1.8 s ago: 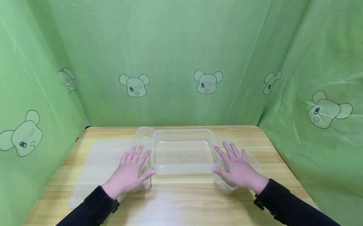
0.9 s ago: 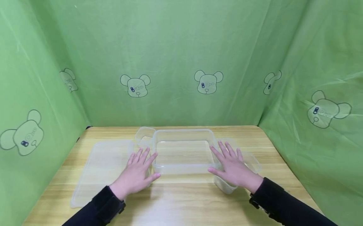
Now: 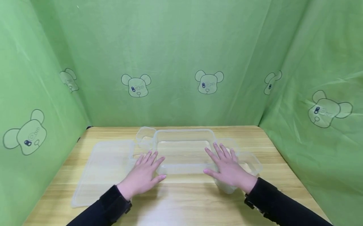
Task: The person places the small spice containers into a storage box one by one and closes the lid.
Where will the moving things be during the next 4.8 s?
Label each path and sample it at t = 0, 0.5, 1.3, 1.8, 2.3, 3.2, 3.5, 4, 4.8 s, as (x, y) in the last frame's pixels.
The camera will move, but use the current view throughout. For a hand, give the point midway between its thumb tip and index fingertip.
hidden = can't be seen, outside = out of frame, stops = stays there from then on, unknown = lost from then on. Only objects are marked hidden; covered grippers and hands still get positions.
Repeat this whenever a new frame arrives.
right hand: (214, 158) (212, 159) (208, 161) (208, 165) (209, 169) (210, 167) (211, 163) (217, 161) (226, 167)

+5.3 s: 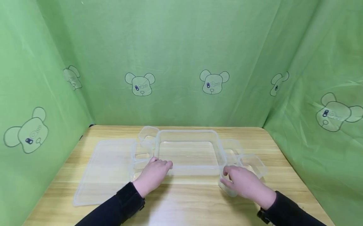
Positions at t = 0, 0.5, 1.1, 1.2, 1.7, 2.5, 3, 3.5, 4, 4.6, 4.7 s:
small clear plastic spice container: (231, 181) (231, 181) (231, 181) (231, 181) (230, 181) (233, 180) (236, 171) (230, 154) (223, 144) (213, 142) (211, 141)
right hand: (231, 178) (230, 181) (233, 182) (234, 182) (236, 181) (239, 178) (242, 166) (239, 151) (232, 142) (222, 141) (221, 142)

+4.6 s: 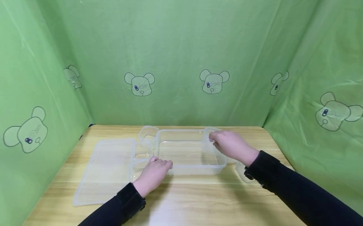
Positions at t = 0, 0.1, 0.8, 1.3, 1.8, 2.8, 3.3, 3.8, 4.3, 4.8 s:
small clear plastic spice container: (213, 141) (211, 141) (208, 144) (207, 148) (207, 150) (208, 148) (208, 146) stops
right hand: (222, 141) (221, 142) (217, 146) (217, 150) (218, 151) (220, 148) (220, 147) stops

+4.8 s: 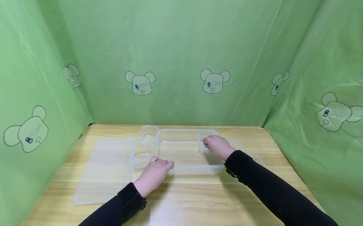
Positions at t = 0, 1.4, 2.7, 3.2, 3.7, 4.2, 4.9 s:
right hand: (220, 144) (218, 144) (236, 149) (236, 155) (235, 157) (238, 156) (240, 152)

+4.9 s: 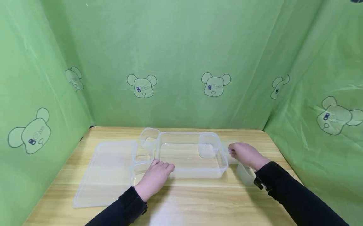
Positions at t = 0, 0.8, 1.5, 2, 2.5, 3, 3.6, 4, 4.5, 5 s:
small clear plastic spice container: (234, 153) (234, 146) (233, 141) (226, 136) (214, 137) (205, 137) (195, 139) (192, 140) (190, 143) (189, 147)
right hand: (240, 154) (242, 147) (241, 143) (235, 139) (224, 139) (215, 140) (203, 142) (201, 143) (198, 145) (197, 151)

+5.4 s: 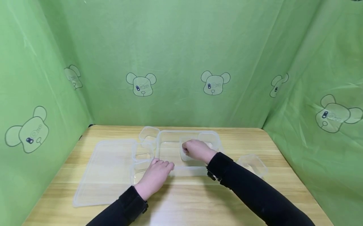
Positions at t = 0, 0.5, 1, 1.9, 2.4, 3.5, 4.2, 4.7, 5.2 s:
right hand: (197, 151) (197, 152) (197, 151) (196, 148) (195, 148) (193, 148) (202, 144) (211, 144) (222, 147)

